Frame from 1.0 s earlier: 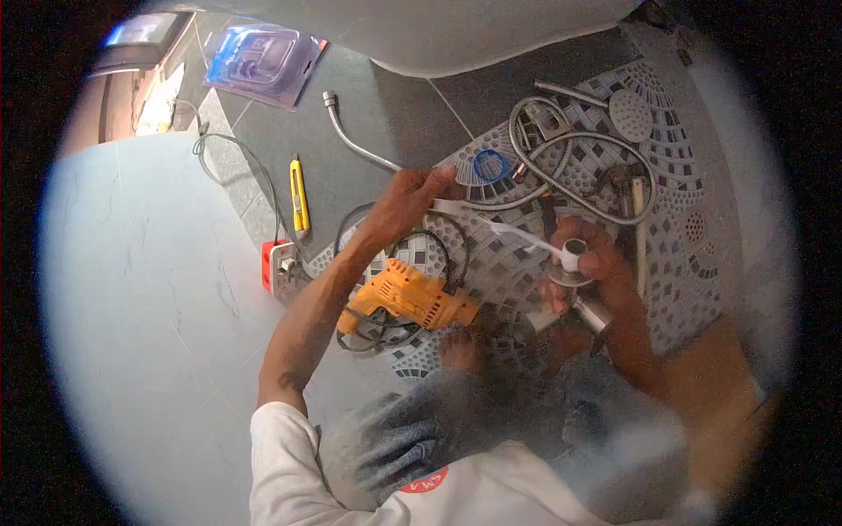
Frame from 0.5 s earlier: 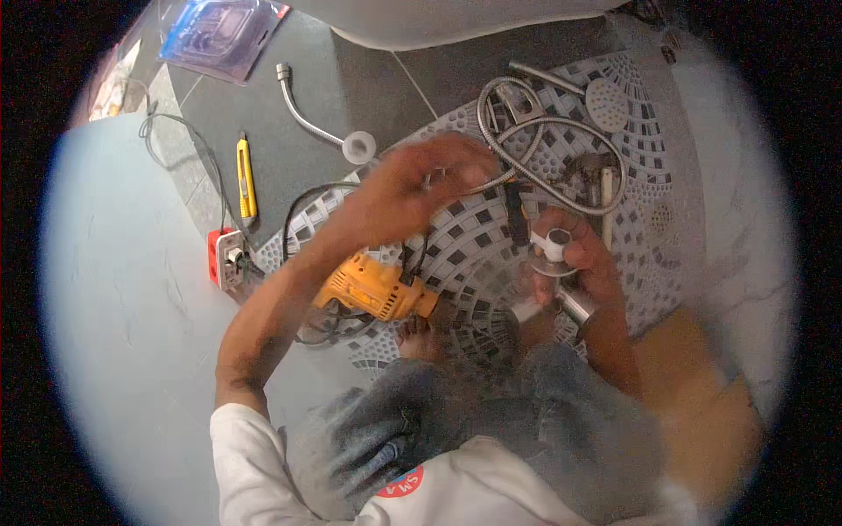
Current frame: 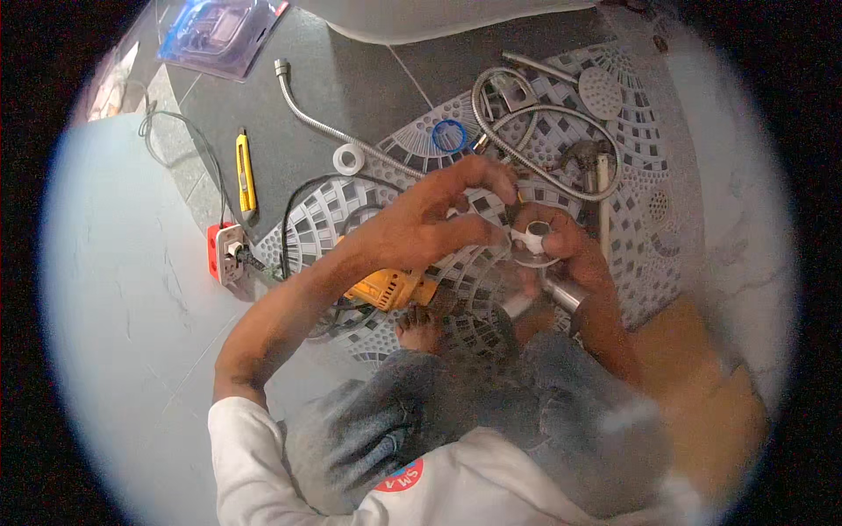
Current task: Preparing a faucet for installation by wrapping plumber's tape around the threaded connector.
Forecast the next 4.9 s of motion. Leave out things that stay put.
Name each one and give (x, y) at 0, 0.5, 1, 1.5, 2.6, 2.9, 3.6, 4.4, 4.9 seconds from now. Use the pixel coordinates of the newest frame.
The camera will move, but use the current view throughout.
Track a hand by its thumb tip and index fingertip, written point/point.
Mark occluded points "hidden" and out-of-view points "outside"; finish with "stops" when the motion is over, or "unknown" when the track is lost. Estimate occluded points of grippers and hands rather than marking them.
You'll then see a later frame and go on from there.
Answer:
steel mixer faucet: (541, 279) (533, 231) (508, 223) (413, 221) (347, 225) (383, 227) (429, 202) (446, 217) (446, 242)
strip of white plumber's tape: (522, 238) (559, 179) (540, 167) hidden (440, 197) (587, 244) (580, 199) (609, 238) (567, 208)
left hand: (496, 235)/(507, 205) (469, 261)/(458, 248) (512, 262)/(504, 226) (403, 266)/(411, 243) (362, 287)/(318, 192) (384, 285)/(364, 201) (428, 238)/(410, 202) (406, 246)/(425, 205) (418, 258)/(425, 230)
right hand: (545, 243)/(509, 233) (576, 176)/(543, 184) (562, 166)/(526, 173) (565, 201)/(510, 220) (603, 275)/(637, 196) (599, 261)/(604, 217) (586, 250)/(564, 229) (607, 276)/(624, 248) (595, 214)/(582, 173)

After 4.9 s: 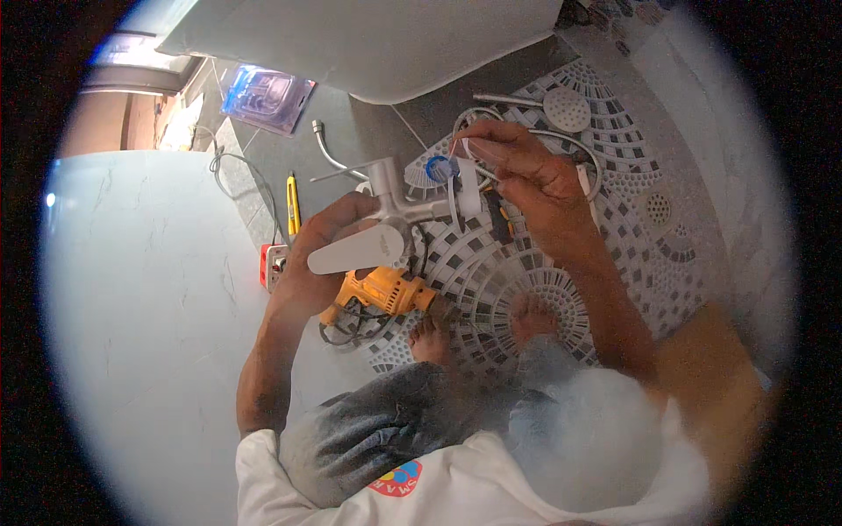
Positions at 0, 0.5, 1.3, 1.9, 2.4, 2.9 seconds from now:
steel mixer faucet: (395, 224) (385, 217) (376, 201) (382, 227) (396, 237) (478, 181)
strip of white plumber's tape: (468, 181) (459, 197) (448, 177) (450, 213) (472, 219) (581, 147)
left hand: (373, 233)/(381, 216) (379, 270)/(372, 220) (371, 240)/(370, 210) (379, 274)/(380, 243) (371, 250)/(398, 252) (472, 246)/(455, 204)
right hand: (507, 187)/(463, 150) (460, 196)/(452, 177) (461, 217)/(457, 208) (480, 222)/(456, 206) (511, 196)/(495, 181) (591, 171)/(576, 112)

